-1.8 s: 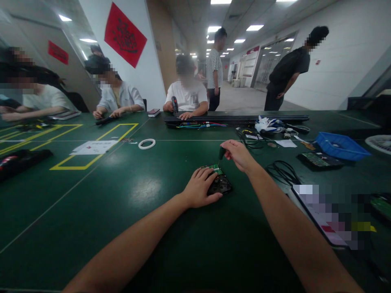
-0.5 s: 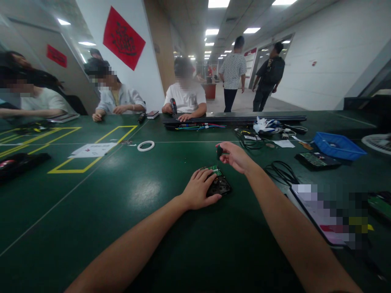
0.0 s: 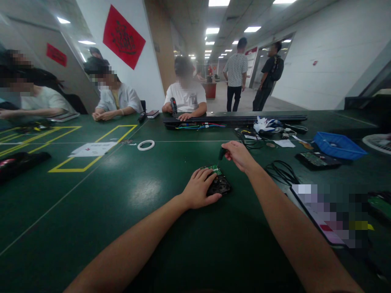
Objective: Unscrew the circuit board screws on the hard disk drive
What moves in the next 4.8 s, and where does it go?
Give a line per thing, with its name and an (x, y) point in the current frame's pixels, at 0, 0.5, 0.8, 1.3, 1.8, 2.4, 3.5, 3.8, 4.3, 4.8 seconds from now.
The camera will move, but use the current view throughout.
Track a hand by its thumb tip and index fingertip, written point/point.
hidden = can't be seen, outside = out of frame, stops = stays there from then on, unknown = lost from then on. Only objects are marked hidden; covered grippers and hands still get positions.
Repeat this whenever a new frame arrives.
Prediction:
right hand: (222, 145)/(225, 148) (222, 146)/(219, 147) (222, 146)/(218, 149) (222, 144)/(218, 143) (222, 144)/(220, 143) (222, 144)/(220, 144) (223, 144)/(220, 145) stops

